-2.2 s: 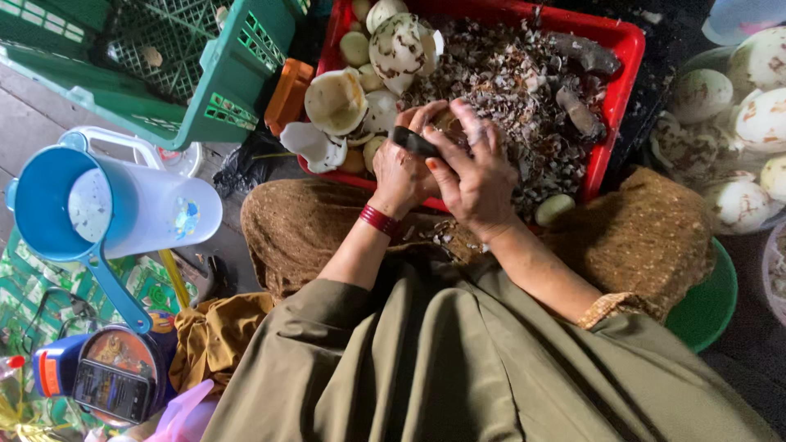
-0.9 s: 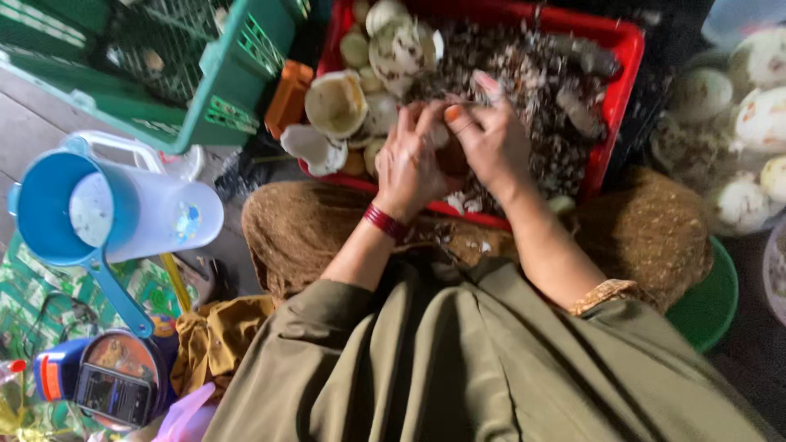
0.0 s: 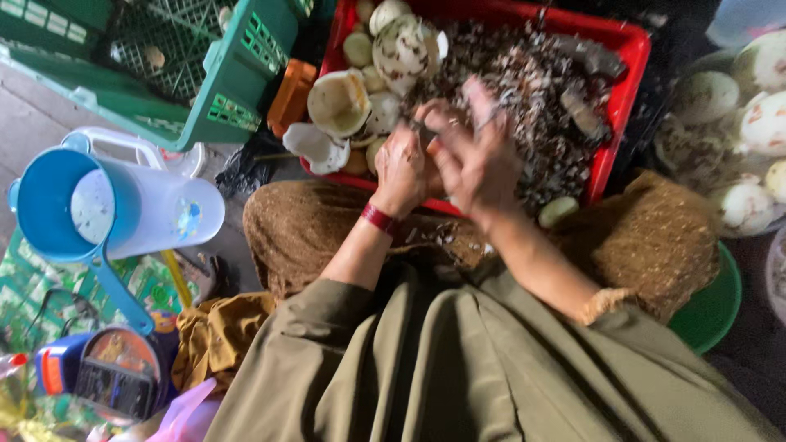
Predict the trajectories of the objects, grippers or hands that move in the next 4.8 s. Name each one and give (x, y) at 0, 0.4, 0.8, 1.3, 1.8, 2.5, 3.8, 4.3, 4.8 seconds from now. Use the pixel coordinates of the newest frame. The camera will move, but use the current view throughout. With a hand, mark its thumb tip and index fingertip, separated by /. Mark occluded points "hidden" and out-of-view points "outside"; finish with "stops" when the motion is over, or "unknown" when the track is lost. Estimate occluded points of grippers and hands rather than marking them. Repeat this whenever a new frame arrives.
small dark peeler: (425, 133) (422, 100) (416, 110) (407, 124) hidden hidden hidden (476, 72) (482, 77)
left hand: (464, 161)/(447, 99) (461, 150)/(439, 110) (464, 177)/(432, 97) (468, 150)/(450, 98) (463, 182)/(428, 97) (462, 180)/(441, 109) (453, 177)/(455, 109) (460, 169)/(442, 111) (459, 161)/(445, 110)
right hand: (442, 127)/(448, 112) (448, 134)/(452, 115) (480, 113)/(473, 107) (441, 127)/(443, 117) (479, 118)/(468, 114) (454, 88)/(450, 84) (484, 97)/(468, 100) (470, 105)/(463, 98) (466, 114)/(464, 96)

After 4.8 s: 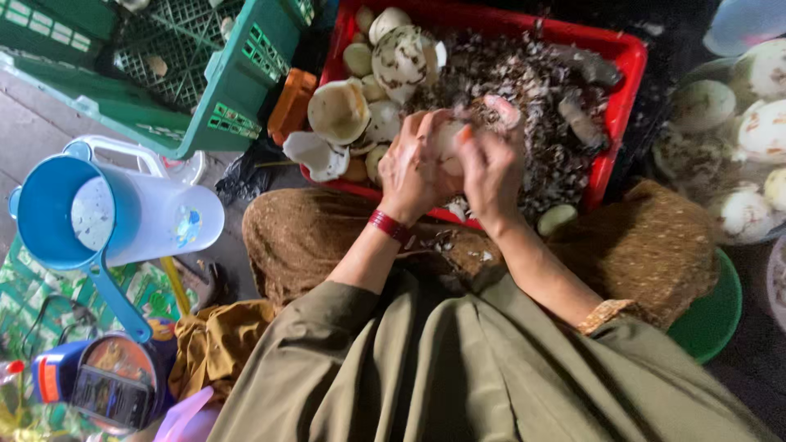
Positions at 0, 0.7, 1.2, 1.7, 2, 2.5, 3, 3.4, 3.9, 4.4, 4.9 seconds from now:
small dark peeler: (480, 84) (489, 91) (476, 86) (447, 129) (488, 87) (458, 92) hidden hidden hidden hidden hidden
left hand: (459, 167)/(444, 116) (460, 193)/(428, 111) (464, 188)/(417, 101) (458, 155)/(434, 106) (437, 186)/(445, 124) (456, 188)/(433, 105) (465, 189)/(443, 118) (464, 188)/(445, 116) (460, 189)/(445, 116) (444, 181)/(455, 109) (459, 180)/(434, 113)
right hand: (465, 121)/(463, 103) (495, 119)/(479, 112) (477, 116)/(467, 106) (463, 139)/(462, 124) (495, 112)/(482, 105) (483, 102)/(464, 101) (464, 109)/(444, 113) (462, 107)/(450, 106) (454, 101)/(443, 105) (478, 104)/(464, 108) (455, 110)/(446, 115)

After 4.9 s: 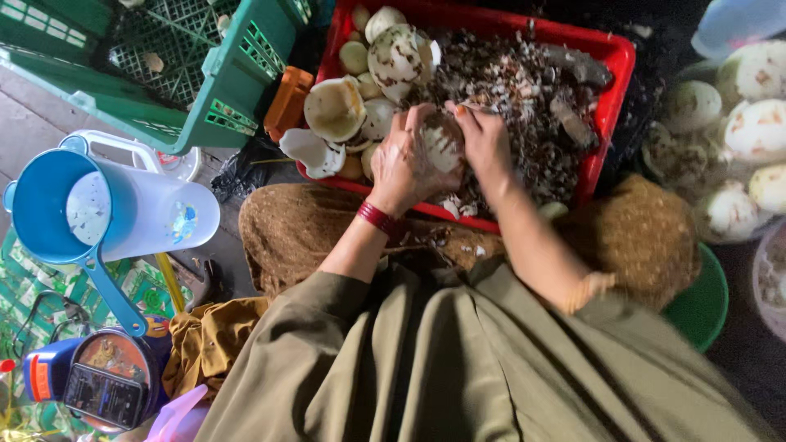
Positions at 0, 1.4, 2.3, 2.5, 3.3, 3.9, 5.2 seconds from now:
left hand: (454, 175)/(429, 110) (455, 170)/(431, 108) (452, 168)/(438, 102) (447, 179)/(446, 111) (467, 169)/(433, 111) (434, 162)/(454, 107) (461, 172)/(428, 109)
right hand: (450, 107)/(441, 112) (449, 110)/(441, 113) (451, 108)/(449, 102) (457, 107)/(443, 112) (451, 115)/(453, 103) (466, 111)/(461, 113) (443, 115)/(445, 107)

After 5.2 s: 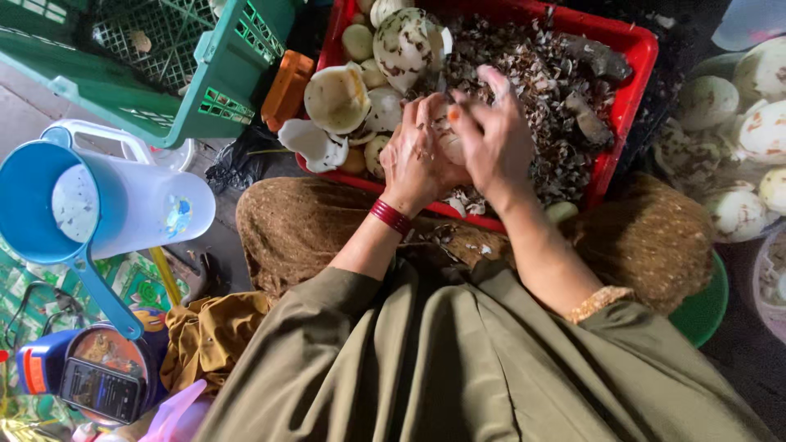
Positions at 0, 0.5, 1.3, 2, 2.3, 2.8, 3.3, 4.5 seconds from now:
left hand: (468, 170)/(436, 103) (447, 165)/(448, 100) (457, 176)/(456, 108) (456, 145)/(433, 109) (461, 172)/(449, 98) (462, 175)/(443, 110) (469, 169)/(438, 116) (466, 169)/(464, 122)
right hand: (453, 110)/(454, 101) (477, 102)/(469, 95) (491, 100)/(467, 103) (445, 131)/(445, 113) (482, 99)/(465, 98) (464, 105)/(452, 103) (459, 123)/(457, 119) (489, 104)/(465, 106)

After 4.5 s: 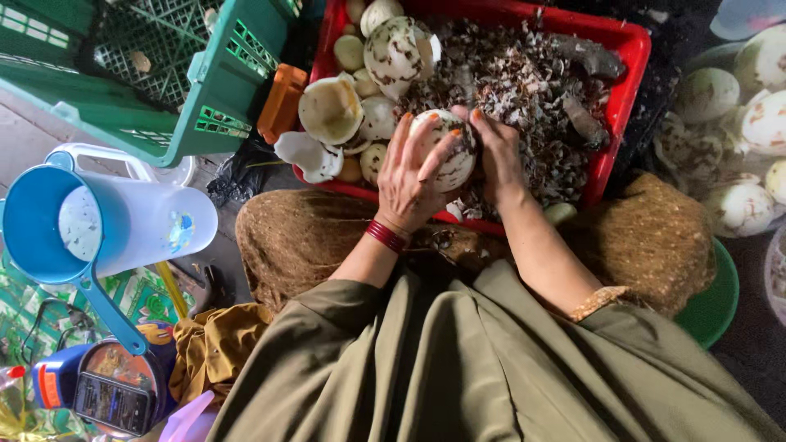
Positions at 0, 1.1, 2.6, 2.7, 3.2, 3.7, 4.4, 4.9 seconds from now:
peeled white coconut: (442, 149) (433, 151) (446, 146) (447, 150) (445, 146) (440, 143) (401, 112) (397, 99)
small dark peeler: hidden hidden (469, 83) (467, 88) (455, 88) (412, 133) (462, 168) (462, 168)
large knife with wrapped handle: (578, 114) (578, 114) (578, 114) (578, 114) (578, 114) (578, 114) (570, 82) (566, 67)
left hand: (463, 171)/(456, 125) (460, 160)/(430, 123) (472, 165)/(435, 102) (471, 185)/(441, 111) (463, 188)/(437, 115) (455, 152)/(440, 108) (381, 122)/(369, 77) (349, 106)/(406, 86)
right hand: (484, 105)/(461, 108) (441, 115)/(446, 98) (480, 108)/(466, 99) (476, 100)/(459, 95) (462, 104)/(449, 98) (457, 114)/(467, 93) (569, 90)/(566, 65) (576, 102)/(578, 83)

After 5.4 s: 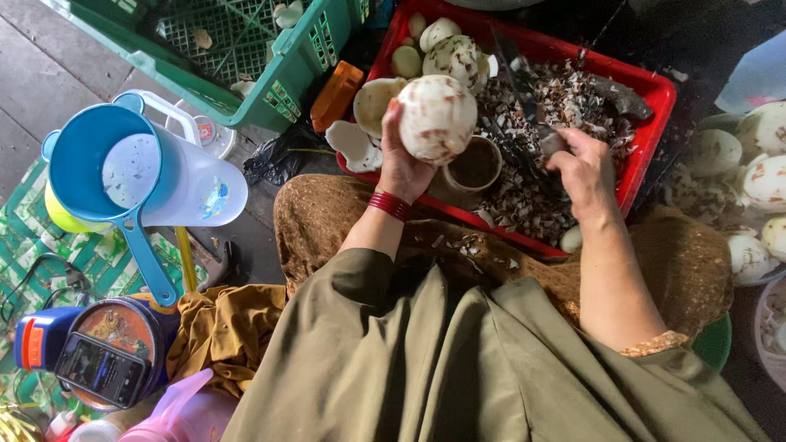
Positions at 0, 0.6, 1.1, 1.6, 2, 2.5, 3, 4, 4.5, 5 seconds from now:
peeled white coconut: (436, 118) (427, 96) (428, 103) (436, 111) (433, 113) (423, 101) (435, 111) (486, 141) stops
large knife with wrapped handle: (534, 117) (503, 117) (465, 129) (470, 124) (475, 131) (461, 132) (475, 169) hidden hidden hidden
left hand: (392, 108)/(425, 91) (372, 96)/(422, 82) (390, 106)/(421, 89) (437, 115)/(402, 71) (434, 122)/(415, 84) (383, 106)/(415, 89) (421, 126)/(409, 78) (498, 168)/(472, 110) (491, 171)/(467, 111) (434, 159)/(437, 121)
right hand: (552, 158)/(547, 129) (510, 175)/(509, 135) (488, 175)/(484, 151) (475, 161)/(489, 162) (476, 166)/(489, 167) (475, 172)/(480, 183) (460, 173)/(459, 175) (472, 194)/(511, 110) (478, 185)/(511, 111) (535, 149)/(532, 109)

